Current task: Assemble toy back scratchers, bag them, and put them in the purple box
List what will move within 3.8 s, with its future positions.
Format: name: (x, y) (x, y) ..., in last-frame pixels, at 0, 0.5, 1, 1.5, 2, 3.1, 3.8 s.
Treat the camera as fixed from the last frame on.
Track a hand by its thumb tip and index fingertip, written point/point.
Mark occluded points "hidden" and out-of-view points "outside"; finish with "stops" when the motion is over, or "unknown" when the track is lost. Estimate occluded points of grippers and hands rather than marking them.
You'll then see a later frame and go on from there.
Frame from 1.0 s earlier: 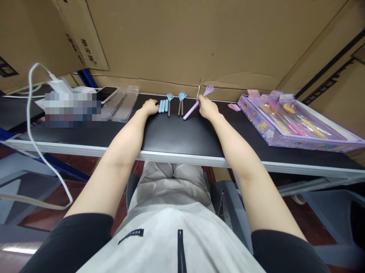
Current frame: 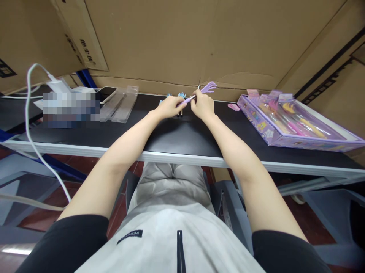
left hand: (186, 104)/(183, 109) (183, 103)/(184, 102) (183, 99)/(183, 103) (185, 100)/(185, 99) (183, 100)/(181, 102) (157, 93)/(156, 96) (175, 100)/(177, 102)
right hand: (193, 100)/(192, 94) (192, 96)/(189, 86) unknown

